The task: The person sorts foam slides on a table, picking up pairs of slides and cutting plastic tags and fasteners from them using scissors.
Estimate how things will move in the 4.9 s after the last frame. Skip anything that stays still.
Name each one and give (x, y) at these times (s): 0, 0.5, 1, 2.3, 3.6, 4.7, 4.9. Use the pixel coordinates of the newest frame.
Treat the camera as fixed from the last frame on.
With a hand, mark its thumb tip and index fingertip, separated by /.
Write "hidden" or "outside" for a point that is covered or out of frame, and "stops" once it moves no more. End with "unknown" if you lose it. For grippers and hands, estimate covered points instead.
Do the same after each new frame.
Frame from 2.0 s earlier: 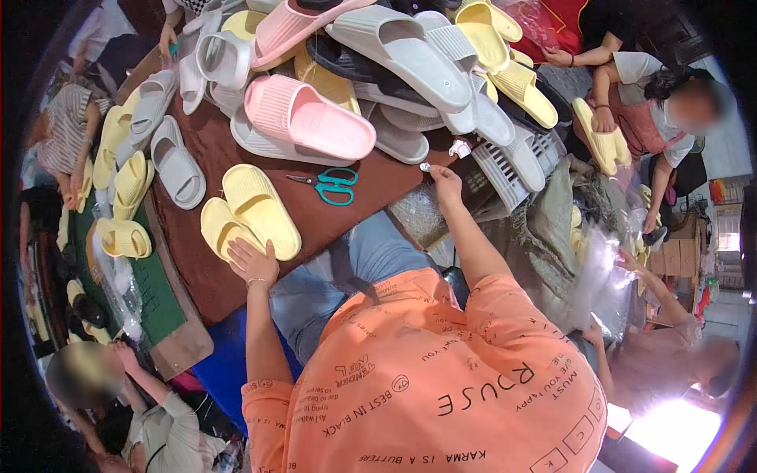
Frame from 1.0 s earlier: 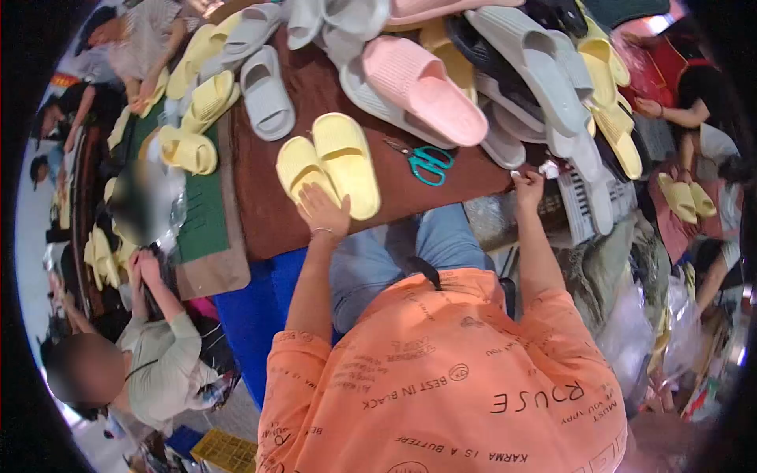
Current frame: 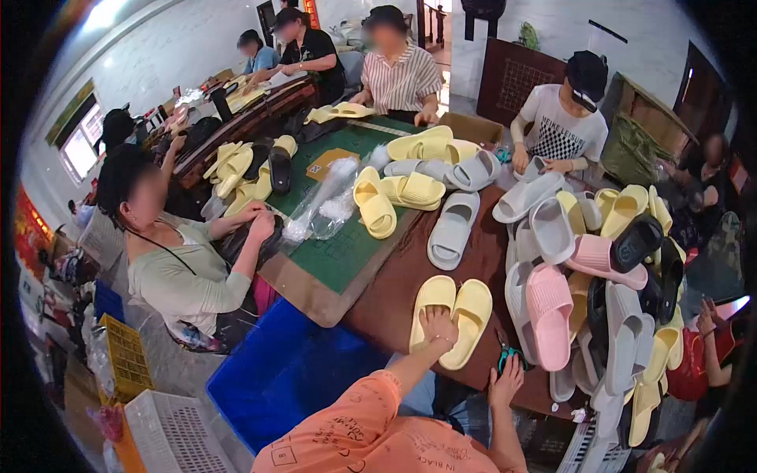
pair of yellow foam slides: (451, 319) (335, 274) (328, 275) (251, 233) stops
black foam slide: hidden hidden (647, 251) (700, 215) (448, 343) (417, 328) (416, 326)
light grey foam slide: (622, 335) (622, 335) (622, 335) (622, 335) (548, 401) (656, 306) (636, 300)
light grey foam slide: (635, 361) (635, 361) (635, 361) (635, 361) (559, 408) (714, 271) (691, 260)
left hand: (456, 316)/(444, 311) (338, 271)/(329, 266) (331, 271)/(315, 263) (422, 323)/(426, 308) (408, 349)/(467, 325) (401, 311)/(426, 311) (406, 315)/(417, 312)
right hand: (494, 370)/(512, 356) (493, 371)/(511, 358) (531, 380)/(535, 369) (704, 250)/(703, 238) (547, 424)/(545, 423) (715, 272)/(716, 268) (683, 254)/(683, 257)

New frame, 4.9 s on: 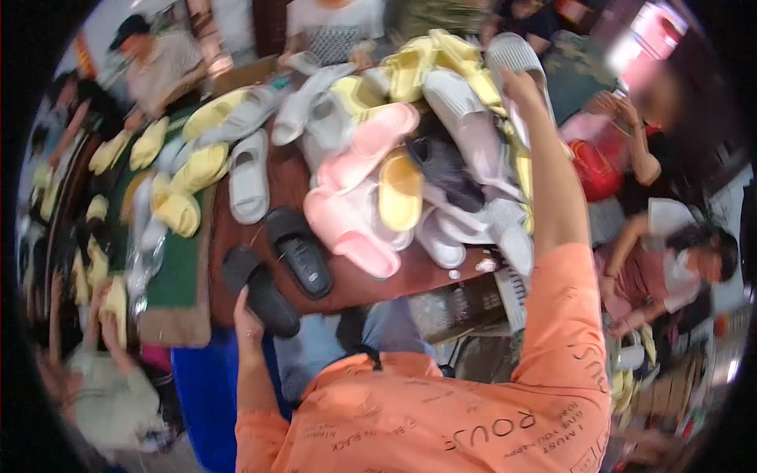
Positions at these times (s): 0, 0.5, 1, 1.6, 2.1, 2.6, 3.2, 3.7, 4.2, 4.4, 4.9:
black foam slide: (260, 291) (263, 282) (251, 280) (256, 274) (258, 263) stops
teal-handled scissors: (372, 270) (372, 270) (372, 270) (372, 270) (372, 270) (370, 262) (356, 275) (363, 289) (363, 282) (358, 273) (361, 271)
light grey foam slide: (518, 73) (506, 106) (521, 121) (500, 131) stops
left hand: (243, 288)/(252, 277) (255, 284)/(245, 275) (269, 297)/(248, 283) (284, 301)/(263, 285) (284, 290)/(266, 279) unknown
right hand: (499, 69)/(504, 73) (498, 119)/(512, 121) (516, 125)/(525, 123) (316, 303)/(318, 276) (298, 307)/(302, 282) (375, 277)/(379, 260) (366, 287)/(370, 271) (363, 300)/(373, 293) (366, 292)/(372, 278) (360, 281)/(365, 265) (325, 329)/(302, 313)

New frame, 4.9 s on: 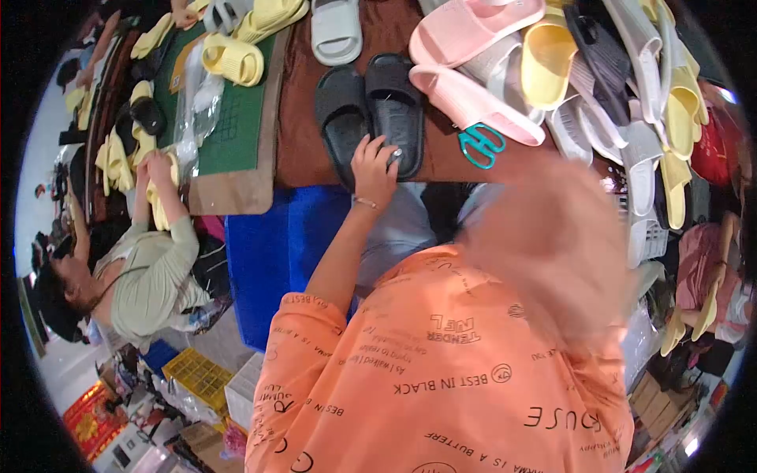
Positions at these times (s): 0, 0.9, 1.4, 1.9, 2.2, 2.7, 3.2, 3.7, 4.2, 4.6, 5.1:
left hand: (394, 163)/(394, 148) (397, 161)/(394, 149) (396, 161)/(393, 150) (399, 163)/(354, 126) (402, 169)/(357, 126) (389, 155)/(355, 121) (387, 158)/(356, 121) (389, 157)/(355, 121) (390, 157)/(355, 123) (389, 156)/(356, 124) (387, 150)/(357, 124)
right hand: (502, 254)/(480, 221) (458, 432)/(437, 416) (430, 135)/(422, 138) (406, 157)/(404, 149) stops

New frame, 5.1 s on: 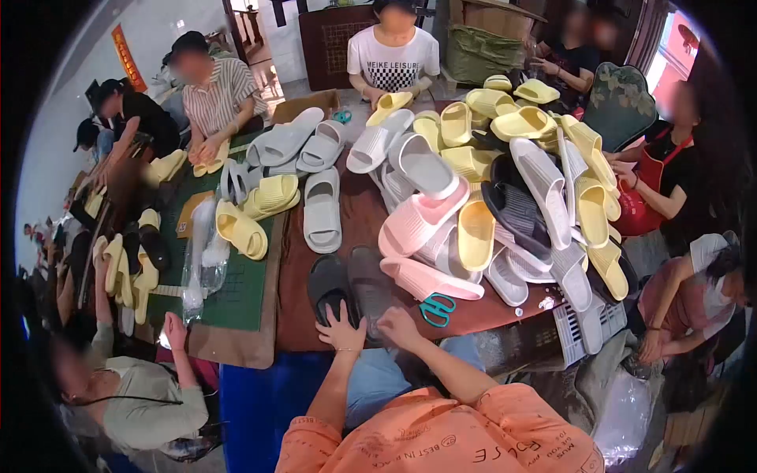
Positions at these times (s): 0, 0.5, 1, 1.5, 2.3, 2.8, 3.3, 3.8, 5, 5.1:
black foam slide: (332, 298) (332, 298) (332, 298) (332, 298) (332, 298) (332, 298) (332, 298) (335, 298) (325, 323) (325, 328)
teal-handled scissors: (434, 307) (434, 307) (434, 307) (434, 307) (434, 307) (434, 307) (428, 309) (430, 318) (411, 340) (409, 338)
small round white sticker: (377, 328) (377, 330) (383, 333) (519, 316) stops
left hand: (366, 322)/(342, 303) (367, 326)/(345, 301) (366, 325)/(345, 302) (363, 324)/(343, 302) (404, 354)/(416, 344) (440, 470)/(445, 463) (389, 387)/(383, 387) (366, 296)/(345, 296) (344, 313)/(333, 312) (347, 314)/(342, 310)
right hand: (380, 327)/(381, 324) (381, 332)/(382, 330) (387, 334)/(387, 332) (522, 316)/(518, 318) (515, 307)/(526, 307) (474, 316)/(475, 318) (437, 316)/(437, 299) (441, 332)/(444, 317) (414, 351)/(415, 331) (415, 351)/(411, 333)

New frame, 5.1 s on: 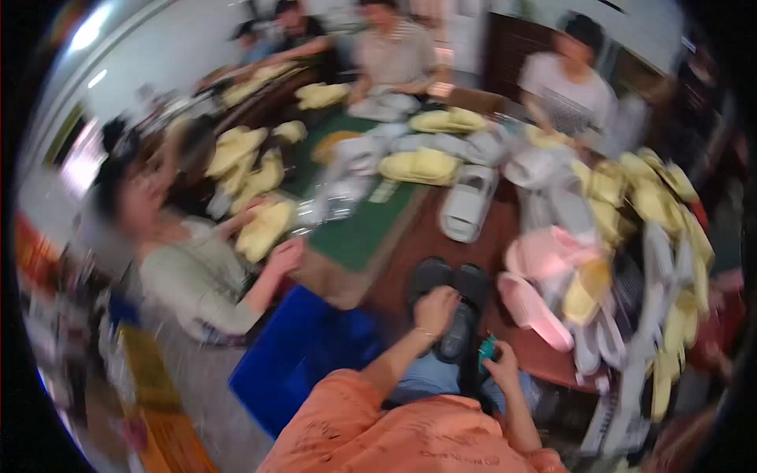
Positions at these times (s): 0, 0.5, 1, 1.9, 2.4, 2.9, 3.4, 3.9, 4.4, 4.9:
teal-handled scissors: (487, 348) (490, 342) (491, 323) (491, 326) (485, 338) (471, 343) (467, 343) (507, 343) (500, 329) (504, 326)
left hand: (456, 298)/(453, 292) (455, 317)/(451, 316) (454, 309)/(451, 308) (455, 307)/(450, 308) (454, 310)/(451, 309) (448, 314)/(449, 310) (443, 327)/(444, 322) (441, 308)/(441, 308) (458, 326)/(457, 323) (461, 331)/(463, 325)
right hand: (485, 361)/(491, 344) (487, 354)/(492, 341) (490, 331)/(502, 317) (490, 332)/(500, 319) (476, 342)/(487, 337) (461, 347)/(477, 348) (456, 347)/(467, 347) (499, 347)/(508, 347) (497, 337)/(509, 327) (513, 311)/(512, 307)

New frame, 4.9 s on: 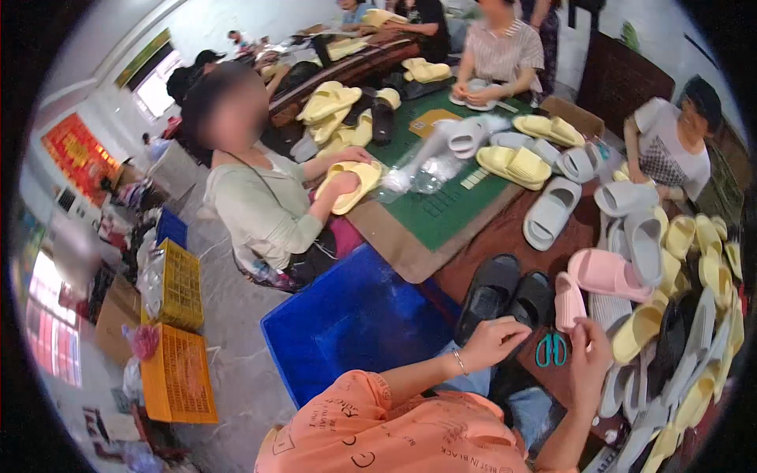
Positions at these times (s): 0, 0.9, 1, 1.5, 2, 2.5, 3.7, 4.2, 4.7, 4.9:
black foam slide: (487, 298) (487, 298) (487, 298) (487, 298) (487, 298) (486, 302) (467, 248) (491, 276) (488, 290) (480, 297)
black foam slide: (529, 305) (529, 305) (529, 305) (529, 305) (529, 305) (529, 305) (582, 274) (558, 291) (564, 286) (566, 281)
left hand: (523, 335)/(526, 331) (531, 395)/(536, 391) (533, 392)/(537, 387) (567, 404)/(574, 400) (529, 380)/(534, 376) (517, 302)/(529, 264) (471, 243)/(428, 216) (508, 275)/(456, 259) (456, 278)/(466, 272) (447, 294)/(462, 290)

